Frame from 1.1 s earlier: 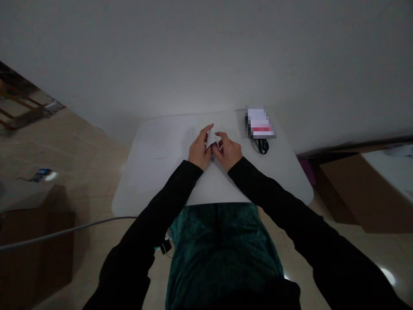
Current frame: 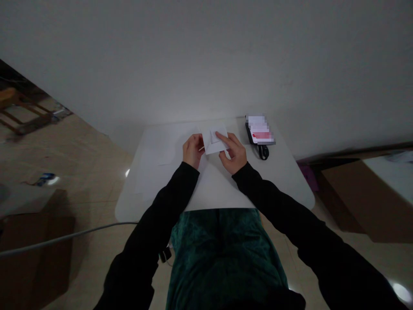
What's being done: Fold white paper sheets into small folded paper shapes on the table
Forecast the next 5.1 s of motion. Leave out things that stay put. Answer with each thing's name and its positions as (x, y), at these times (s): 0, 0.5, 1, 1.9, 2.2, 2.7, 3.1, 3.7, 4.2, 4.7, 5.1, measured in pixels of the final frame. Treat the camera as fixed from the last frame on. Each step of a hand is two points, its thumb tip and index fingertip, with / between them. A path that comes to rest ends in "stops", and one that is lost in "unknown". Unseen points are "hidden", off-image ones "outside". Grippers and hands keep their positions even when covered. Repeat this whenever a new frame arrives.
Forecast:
folded white paper: (214, 141) (214, 144) (211, 146) (217, 141) (219, 136) (214, 145) (213, 147) (212, 152) (211, 159) (212, 149) (206, 153)
left hand: (202, 134)/(203, 141) (212, 140)/(209, 144) (209, 136)/(204, 136) (218, 143)/(206, 133) (213, 140)/(202, 133) (212, 139)/(204, 133) (212, 139)/(209, 141) (212, 139)/(209, 142) (213, 139)/(214, 145) (212, 138)/(207, 151) (205, 134)/(203, 143)
right hand: (222, 151)/(214, 135) (223, 141)/(226, 132) (220, 142)/(224, 150) (224, 140)/(224, 155) (220, 140)/(221, 153) (221, 140)/(221, 149) (218, 144)/(219, 150) (214, 147)/(215, 148) (212, 149)/(213, 153) (214, 145)/(217, 154) (208, 157)/(222, 168)

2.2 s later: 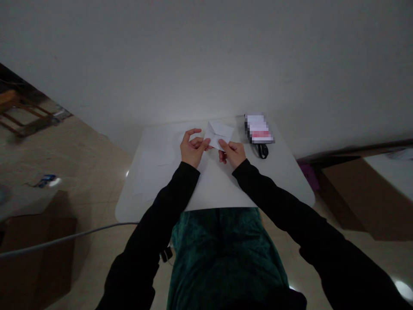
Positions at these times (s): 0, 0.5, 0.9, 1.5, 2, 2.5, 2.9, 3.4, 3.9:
folded white paper: (218, 135) (213, 145) (212, 147) (211, 151) (210, 159) (211, 149) (205, 153) (204, 160) (205, 165)
left hand: (211, 140)/(201, 132) (211, 138)/(203, 133) (210, 139)/(208, 140) (210, 139)/(208, 142) (212, 138)/(212, 144) (211, 138)/(206, 151) (204, 133)/(202, 143) (214, 145)/(209, 152) (214, 154)/(212, 153)
right hand: (219, 139)/(220, 153) (220, 139)/(220, 148) (217, 143)/(218, 150) (213, 146)/(214, 148) (211, 149)/(212, 153) (213, 144)/(216, 154) (207, 156)/(221, 168) (204, 161)/(216, 171) (205, 164)/(217, 170)

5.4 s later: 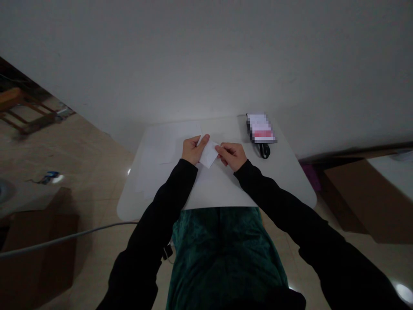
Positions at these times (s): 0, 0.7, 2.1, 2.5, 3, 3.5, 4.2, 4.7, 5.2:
folded white paper: (208, 152) (207, 149) (210, 170) stops
left hand: (209, 134)/(206, 147) (201, 148)/(203, 145) (204, 175)/(205, 174) (204, 167)/(204, 168) (200, 169)/(205, 164) (204, 170)/(207, 165) (209, 169)/(207, 164) stops
right hand: (215, 146)/(220, 158) (218, 148)/(219, 155) (218, 171)/(218, 172) (215, 167)/(219, 171) (215, 165)/(221, 170) (213, 164)/(220, 169) (212, 163)/(217, 168) stops

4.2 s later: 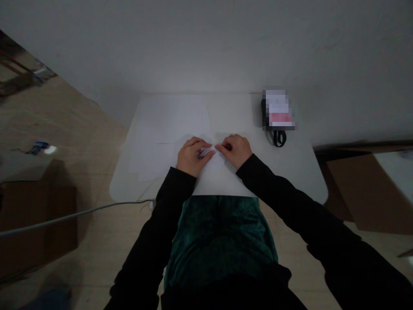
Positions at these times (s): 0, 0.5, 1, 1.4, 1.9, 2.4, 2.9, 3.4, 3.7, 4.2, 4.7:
folded white paper: (213, 152) (214, 152) (214, 151) (213, 152) (214, 152) (215, 151) (215, 151) (217, 150) (216, 150) (214, 150) (214, 144)
left hand: (213, 152)/(211, 147) (214, 152)/(211, 146) (212, 152)/(213, 147) (212, 153)/(212, 148) (214, 152)/(212, 149) (215, 152)/(211, 149) (214, 153)/(212, 150) (214, 153)/(212, 150) (213, 152)/(212, 149) (203, 155)/(210, 151) (215, 153)/(212, 136)
right hand: (217, 146)/(222, 152) (217, 147)/(222, 151) (217, 147)/(221, 151) (217, 147)/(221, 152) (217, 147)/(221, 152) (220, 149)/(221, 146) (218, 166)/(211, 159) (233, 161)/(226, 155) (225, 162)/(215, 158) (228, 161)/(215, 159) (218, 154)/(216, 150)

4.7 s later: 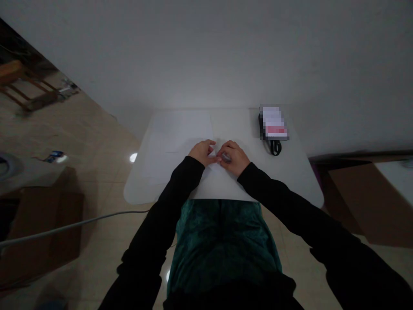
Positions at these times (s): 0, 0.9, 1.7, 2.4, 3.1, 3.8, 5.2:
folded white paper: (217, 152) (223, 131) (220, 136) (224, 148) stops
left hand: (218, 160)/(215, 145) (216, 127)/(215, 124) (215, 131)/(217, 126) (214, 156)/(222, 154) (220, 147)/(217, 150) (222, 147)/(216, 144) (225, 149)/(225, 146)
right hand: (220, 161)/(219, 158) (228, 132)/(232, 139) (227, 143)/(225, 127) (228, 155)/(227, 155) (228, 147)/(233, 150) unknown

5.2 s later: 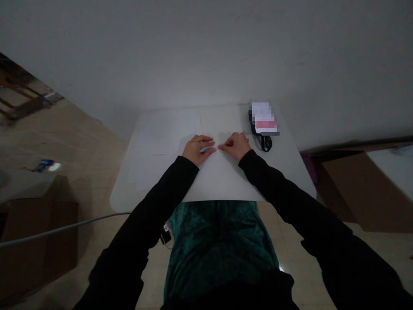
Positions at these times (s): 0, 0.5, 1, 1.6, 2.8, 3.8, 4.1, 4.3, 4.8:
folded white paper: (216, 146) (216, 145) (217, 147) (218, 146) (213, 140) (218, 135) (216, 134) (215, 135) (216, 139)
left hand: (215, 149)/(216, 146) (217, 150)/(216, 146) (214, 148)/(216, 146) (214, 148)/(215, 146) (213, 146)/(210, 132) (210, 138)/(212, 134) (200, 127)/(207, 127) (204, 130)/(208, 130) (213, 137)/(211, 134)
right hand: (219, 147)/(225, 150) (220, 152)/(218, 151) (228, 157)/(222, 154) (230, 156)/(225, 150) (211, 148)/(218, 140) (218, 138)/(220, 135) (218, 137)/(220, 136) (217, 138)/(219, 137) (217, 135)/(220, 139)

